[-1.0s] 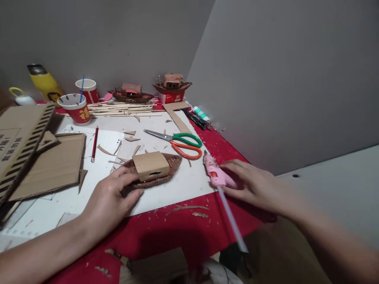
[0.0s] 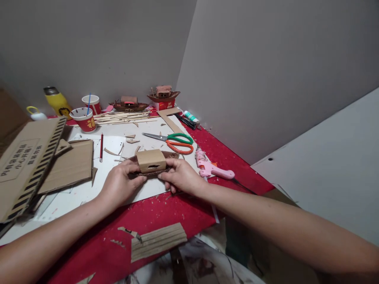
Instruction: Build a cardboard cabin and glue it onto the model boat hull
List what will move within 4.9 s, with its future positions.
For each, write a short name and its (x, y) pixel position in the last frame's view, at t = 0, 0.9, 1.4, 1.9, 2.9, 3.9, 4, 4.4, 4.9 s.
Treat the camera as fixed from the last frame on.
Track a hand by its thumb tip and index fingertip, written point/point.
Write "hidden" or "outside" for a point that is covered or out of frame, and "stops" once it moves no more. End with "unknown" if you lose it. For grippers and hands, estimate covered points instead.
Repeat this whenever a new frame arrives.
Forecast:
cardboard model boat with unpainted cabin: (151, 163) (150, 165) (160, 146) (125, 154) (135, 197) (130, 185) (130, 182) (129, 181) (127, 179)
left hand: (144, 176)/(148, 172) (146, 175)/(150, 172) (129, 156)/(114, 134) (106, 138)/(127, 137) (135, 160)/(156, 174) (126, 156)/(142, 165) (126, 155)/(141, 164) (124, 154)/(139, 165) (122, 154)/(137, 161)
right hand: (159, 176)/(153, 170) (156, 178)/(153, 173) (161, 161)/(163, 158) (118, 184)/(116, 171) (156, 159)/(152, 131) (150, 162)/(150, 160) (149, 160)/(150, 157) (139, 155)/(140, 152) (133, 154)/(134, 155)

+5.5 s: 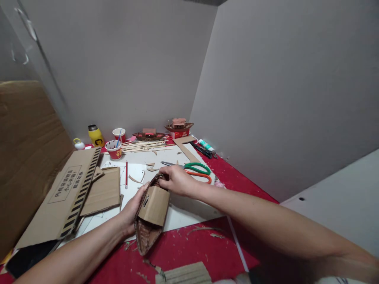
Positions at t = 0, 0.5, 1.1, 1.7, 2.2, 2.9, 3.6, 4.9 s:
cardboard model boat with unpainted cabin: (152, 211) (152, 225) (152, 225) (152, 226) (154, 228) (156, 226) (156, 226) (154, 229)
left hand: (150, 185)/(160, 190) (153, 185)/(165, 199) (153, 185)/(165, 198) (155, 185)/(162, 193) (155, 185)/(162, 190) (159, 183)/(166, 187) (158, 184)/(165, 188) (158, 188)/(165, 191)
right hand: (161, 184)/(159, 185) (164, 192)/(159, 194) (172, 190)/(172, 191) (168, 188)/(168, 193) (165, 188)/(167, 192) (167, 193)/(161, 188) (164, 194)/(165, 192) (167, 190)/(158, 192)

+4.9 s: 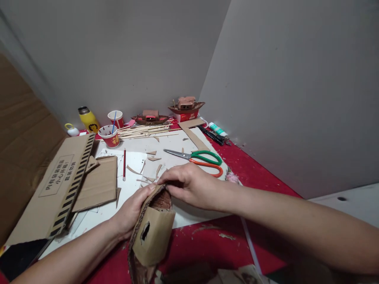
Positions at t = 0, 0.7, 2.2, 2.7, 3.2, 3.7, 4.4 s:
cardboard model boat with unpainted cabin: (151, 236) (157, 228) (138, 178) (162, 162) (175, 186) (171, 197) (171, 198)
left hand: (157, 185)/(165, 187) (155, 193)/(164, 190) (104, 167)/(110, 154) (141, 175)/(141, 160) (157, 210)/(159, 181) (156, 199)/(157, 187) (158, 198)/(161, 187)
right hand: (167, 188)/(156, 190) (162, 195)/(155, 189) (154, 207)/(155, 171) (188, 161)/(182, 148) (196, 177)/(187, 162) (193, 190)/(187, 182) (199, 177)/(192, 170)

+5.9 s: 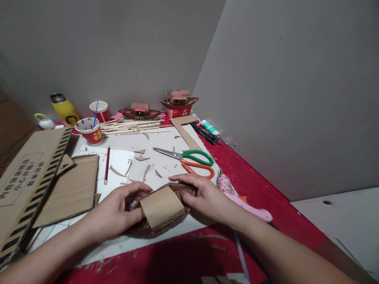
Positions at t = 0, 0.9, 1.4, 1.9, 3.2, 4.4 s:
cardboard model boat with unpainted cabin: (161, 210) (149, 188) (132, 197) (127, 196) (147, 208) (159, 208)
left hand: (151, 211)/(155, 197) (135, 182)/(143, 172) (124, 169)/(147, 181) (124, 171)/(150, 178) (142, 184)/(146, 179) (150, 202)/(156, 186)
right hand: (183, 193)/(168, 180) (171, 209)/(160, 189) (178, 191)/(168, 180) (176, 197)/(168, 185) (194, 175)/(188, 162) (178, 193)/(168, 177)

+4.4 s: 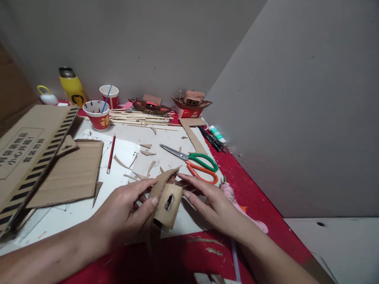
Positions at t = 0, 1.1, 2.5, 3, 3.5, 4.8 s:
cardboard model boat with unpainted cabin: (164, 205) (156, 194) (147, 195) (144, 191) (148, 194) (142, 198)
left hand: (157, 198)/(163, 183) (138, 203)/(166, 182) (136, 225)/(137, 209) (135, 217)/(143, 210) (141, 214)/(146, 211) (137, 212)/(134, 222)
right hand: (185, 193)/(176, 175) (198, 196)/(186, 178) (203, 173)/(199, 171) (162, 197)/(159, 198) (164, 209)/(159, 205) (150, 211)/(146, 207)

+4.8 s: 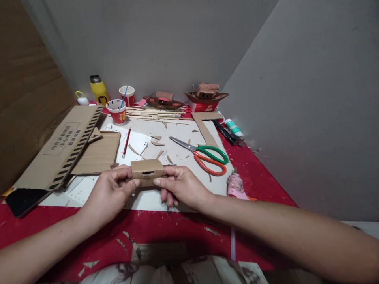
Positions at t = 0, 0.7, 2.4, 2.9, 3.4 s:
cardboard model boat with unpainted cabin: (147, 173) (147, 180) (131, 161) (126, 163) (120, 158)
scissors with green and orange handles: (200, 153) (200, 153) (195, 153) (210, 153) hidden
left hand: (142, 180)/(140, 189) (141, 185)/(139, 190) (127, 155)/(130, 143) (123, 149)/(132, 145) (116, 151)/(123, 133)
right hand: (152, 182)/(150, 181) (168, 174)/(162, 167) (210, 162)/(207, 158) (206, 163)/(210, 164) unknown

